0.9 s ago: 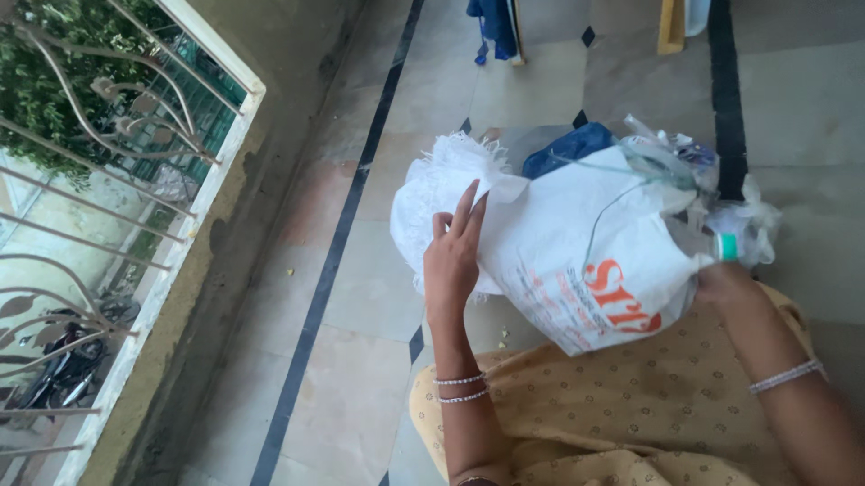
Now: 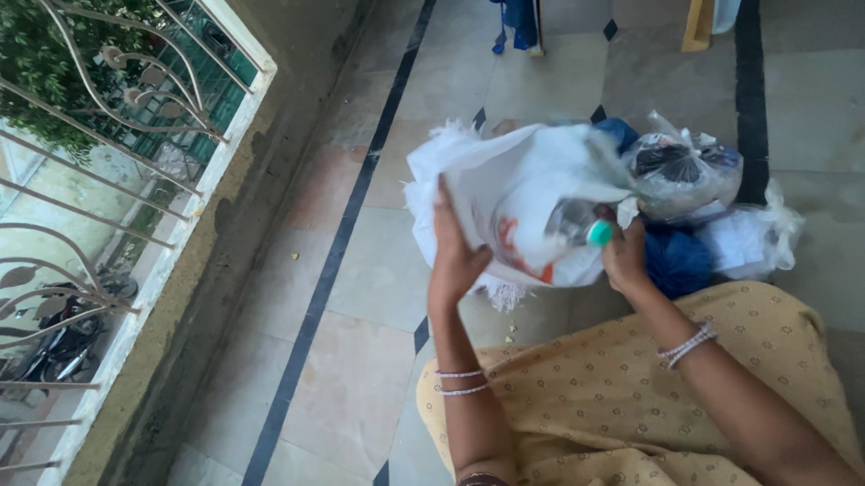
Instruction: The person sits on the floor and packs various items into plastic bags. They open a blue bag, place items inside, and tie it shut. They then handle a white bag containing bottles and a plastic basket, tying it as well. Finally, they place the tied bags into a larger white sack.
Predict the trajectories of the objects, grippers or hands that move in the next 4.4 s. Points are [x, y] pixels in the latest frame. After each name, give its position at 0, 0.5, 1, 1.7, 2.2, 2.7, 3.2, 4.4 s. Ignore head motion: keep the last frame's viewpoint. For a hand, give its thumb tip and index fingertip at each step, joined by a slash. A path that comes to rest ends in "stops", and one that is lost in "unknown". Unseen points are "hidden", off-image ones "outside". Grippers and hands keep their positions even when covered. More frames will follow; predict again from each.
white plastic bag with orange print, holding bottles: [557, 209] [559, 221] [514, 244] [530, 238] [495, 229] [469, 266] [512, 290] [517, 287]
large white woven sack: [459, 209] [478, 239] [499, 252] [487, 254] [476, 249] [486, 249] [522, 262] [511, 265]
left hand: [491, 246]/[441, 178] [455, 254]/[400, 180] [441, 269]/[391, 189] [438, 267]/[376, 193] [424, 270]/[337, 211] [419, 261]/[395, 228] [420, 238]/[430, 224] [435, 248]/[419, 211]
right hand: [606, 213]/[600, 203] [608, 193]/[596, 174] [551, 222]/[540, 201] [582, 231]/[577, 201] [620, 173]/[590, 128] [510, 284]/[474, 244] [554, 289]/[512, 289] [623, 267]/[645, 246]

